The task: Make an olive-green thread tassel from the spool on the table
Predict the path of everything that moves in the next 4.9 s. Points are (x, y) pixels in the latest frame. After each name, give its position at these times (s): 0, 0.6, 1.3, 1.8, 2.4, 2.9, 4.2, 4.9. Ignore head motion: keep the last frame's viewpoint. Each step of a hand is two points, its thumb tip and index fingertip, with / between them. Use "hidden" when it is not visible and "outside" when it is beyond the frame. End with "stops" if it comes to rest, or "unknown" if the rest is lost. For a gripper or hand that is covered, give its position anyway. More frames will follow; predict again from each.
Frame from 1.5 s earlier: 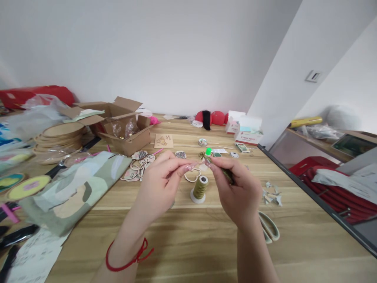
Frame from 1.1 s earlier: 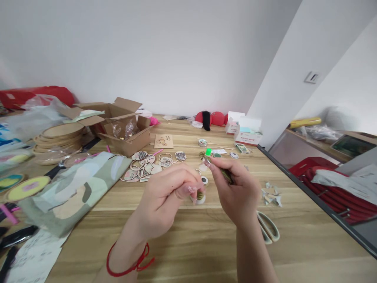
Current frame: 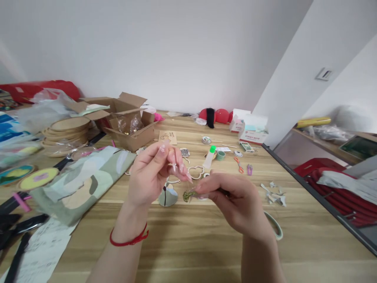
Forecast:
olive-green thread bundle: (203, 193) (223, 176) (221, 169) (220, 167) (205, 169) (201, 176) (206, 188) (205, 191)
left hand: (170, 146)/(177, 165) (185, 148)/(187, 164) (192, 155)/(199, 158) (202, 164)/(208, 154) (192, 156)/(199, 157) (199, 166)/(189, 160) (211, 176)/(196, 170) (197, 176)/(188, 169)
right hand: (204, 189)/(196, 196) (214, 176)/(208, 179) (213, 171)/(211, 170) (216, 168)/(213, 170) (203, 174)/(210, 155) (216, 168)/(212, 165) (218, 169)/(214, 176) (218, 163)/(213, 173)

